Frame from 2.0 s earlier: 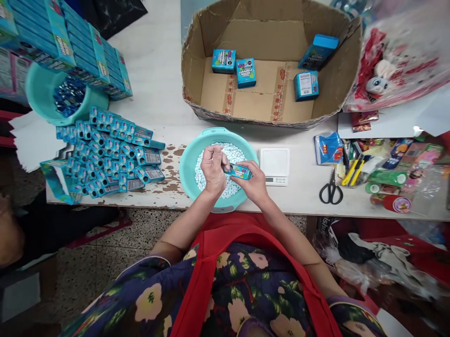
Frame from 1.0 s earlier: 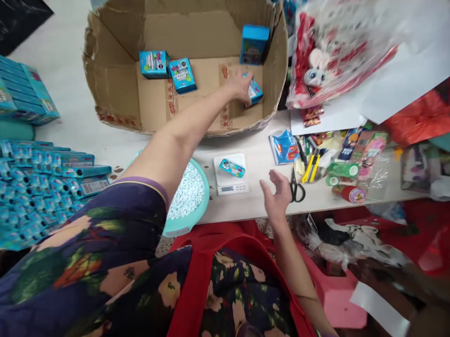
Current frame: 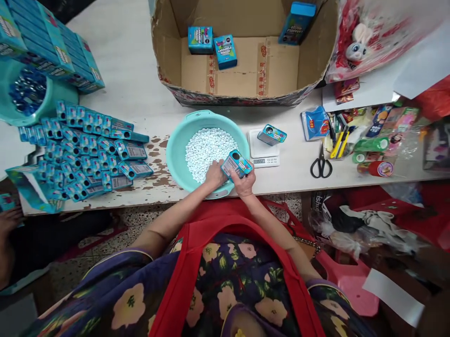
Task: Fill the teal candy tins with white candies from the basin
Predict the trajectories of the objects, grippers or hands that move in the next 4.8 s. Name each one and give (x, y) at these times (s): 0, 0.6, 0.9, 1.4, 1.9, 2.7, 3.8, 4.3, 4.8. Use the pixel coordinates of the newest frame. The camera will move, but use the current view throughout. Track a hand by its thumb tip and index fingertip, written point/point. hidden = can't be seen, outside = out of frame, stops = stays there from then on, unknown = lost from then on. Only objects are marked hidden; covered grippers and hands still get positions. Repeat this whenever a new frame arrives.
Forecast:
teal candy tin: (237, 167) (223, 165) (222, 166) (225, 163) (223, 163) (232, 162) (221, 164) (223, 165) (218, 167)
left hand: (238, 177)/(234, 171) (213, 145)/(211, 147) (211, 139)/(210, 143) (216, 136)/(218, 143) (218, 133)/(220, 140) (240, 157)/(240, 151) (212, 142)/(211, 148) (221, 139)/(217, 151) (219, 138)/(219, 151)
right hand: (239, 174)/(249, 166) (227, 172)/(230, 163) (226, 172)/(229, 163) (227, 170)/(231, 161) (227, 169)/(231, 159) (236, 169)/(246, 161) (228, 174)/(230, 163) (228, 175)/(230, 164) (222, 177)/(228, 168)

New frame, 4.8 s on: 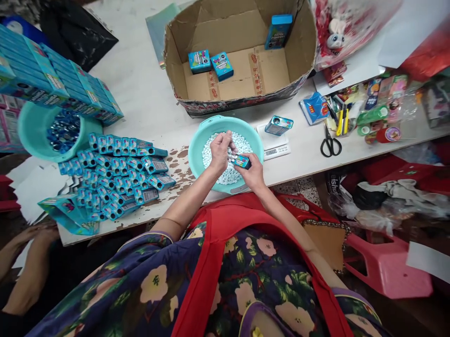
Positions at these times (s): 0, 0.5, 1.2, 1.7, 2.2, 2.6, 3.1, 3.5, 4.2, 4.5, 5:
teal candy tin: (278, 125) (278, 125) (278, 125) (278, 125) (278, 125) (278, 125) (278, 125) (278, 125) (281, 123) (280, 139) (262, 158)
teal candy tin: (240, 161) (243, 157) (243, 159) (245, 157) (249, 158) (241, 162) (239, 161) (241, 157) (314, 148) (311, 151) (311, 151)
left hand: (238, 133)/(238, 146) (240, 126)/(242, 140) (241, 150)/(242, 156) (236, 148)/(236, 150) (239, 180)/(239, 179) (230, 144)/(232, 155) (234, 133)/(236, 152) (225, 126)/(232, 144) (285, 133)/(288, 119) (288, 150)/(287, 137) (249, 142)/(256, 145)
right hand: (244, 170)/(247, 161) (245, 166)/(249, 157) (247, 167)/(252, 159) (249, 167)/(255, 156) (254, 167)/(259, 157) (246, 170)/(249, 161) (244, 170)/(247, 161) (246, 167)/(250, 158) (321, 152)/(336, 152) (289, 156)/(304, 139) (269, 167)/(273, 157)

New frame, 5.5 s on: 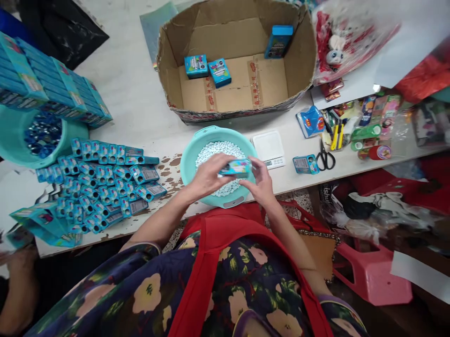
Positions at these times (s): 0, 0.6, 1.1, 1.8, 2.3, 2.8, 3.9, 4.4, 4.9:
teal candy tin: (236, 169) (160, 153) stops
teal candy tin: (306, 165) (298, 155) (276, 140) stops
teal candy tin: (219, 73) (219, 73) (220, 70) (267, 191) (302, 197) (295, 197) (298, 197) (299, 197) (294, 198)
left hand: (244, 181)/(246, 164) (171, 159)/(154, 149) (237, 87)/(226, 58) (263, 204)/(287, 186) (250, 155)/(249, 156) (236, 181)/(233, 180) (278, 141)/(280, 137) (273, 143)/(271, 141) (244, 173)/(245, 171)
right hand: (250, 184)/(260, 163) (303, 162)/(312, 159) (306, 169)/(324, 160) (296, 187)/(266, 178) (328, 204)/(316, 191) (321, 199)/(309, 189) (322, 201)/(311, 193) (324, 201)/(313, 193) (319, 199)/(308, 192)

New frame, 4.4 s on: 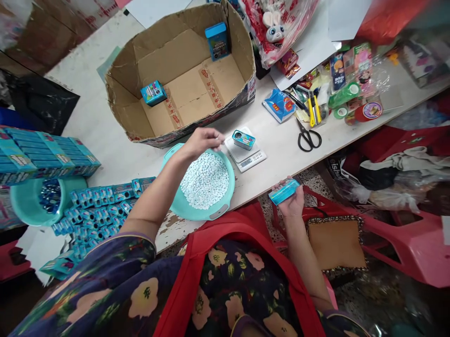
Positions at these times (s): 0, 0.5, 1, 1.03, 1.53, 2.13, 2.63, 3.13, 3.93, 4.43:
teal candy tin: (243, 139) (243, 139) (228, 138) (217, 139) (140, 169) (133, 172) stops
teal candy tin: (284, 192) (279, 194) (279, 198) (280, 198) (249, 196) (231, 210) (230, 210) (229, 200) (209, 192) (209, 189)
left hand: (232, 147)/(232, 146) (220, 184)/(222, 181) (235, 147)/(236, 135) (224, 149)/(220, 136) (148, 159)/(141, 166) (237, 179)/(236, 175) (225, 198)/(213, 189) unknown
right hand: (310, 190)/(299, 183) (304, 190)/(294, 184) (307, 193)/(292, 182) (306, 193)/(291, 183) (262, 208)/(266, 177) (246, 205)/(245, 199) (240, 206)/(246, 199) (240, 202)/(247, 190) (212, 196)/(215, 188) (211, 194)/(215, 187)

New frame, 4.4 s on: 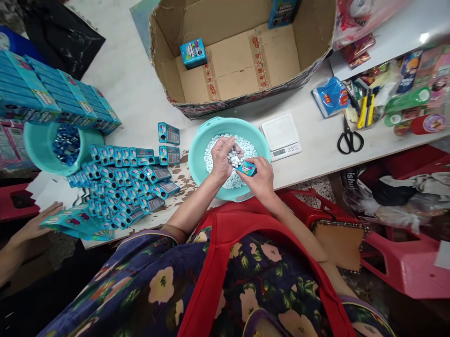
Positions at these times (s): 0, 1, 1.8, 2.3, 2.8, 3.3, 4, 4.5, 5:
teal candy tin: (247, 168) (244, 168) (263, 164) (254, 156) (240, 169) (246, 166) (250, 163) (249, 164) (253, 162)
left hand: (243, 142)/(240, 151) (241, 140)/(240, 147) (254, 158)/(253, 155) (241, 179)/(240, 178) (227, 146)/(230, 153) (235, 137)/(236, 149) (247, 134)/(245, 143) (258, 138)/(252, 146) (245, 157)/(243, 155)
right hand: (247, 174)/(252, 167) (243, 173)/(249, 165) (263, 169)/(274, 160) (256, 162)/(266, 154) (240, 175)/(245, 166) (244, 175)/(250, 163) (247, 169)/(254, 158) (248, 171)/(253, 160) (257, 174)/(264, 159)

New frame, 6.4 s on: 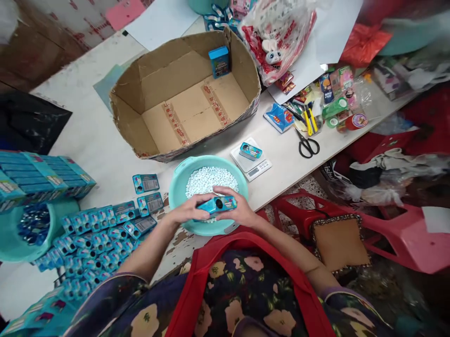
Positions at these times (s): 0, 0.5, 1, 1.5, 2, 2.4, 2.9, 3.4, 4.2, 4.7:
teal candy tin: (217, 205) (233, 201) (235, 196) (219, 202) (220, 201) (223, 202) (223, 198) (223, 199) (230, 191) (219, 205)
left hand: (212, 220)/(221, 210) (226, 206)/(213, 199) (231, 199)/(229, 200) (208, 190)/(206, 185) (208, 183)/(204, 184) (209, 182)/(213, 191) (211, 182)/(218, 187) (198, 181)/(209, 180) (226, 210)/(225, 208) (209, 190)/(208, 189)
right hand: (225, 225)/(226, 195) (235, 209)/(241, 197) (237, 202)/(245, 192) (224, 209)/(224, 200) (223, 207)/(224, 199) (224, 207)/(227, 197) (226, 206)/(229, 197) (227, 206)/(232, 196) (234, 195)/(240, 186) (223, 209)/(225, 201)

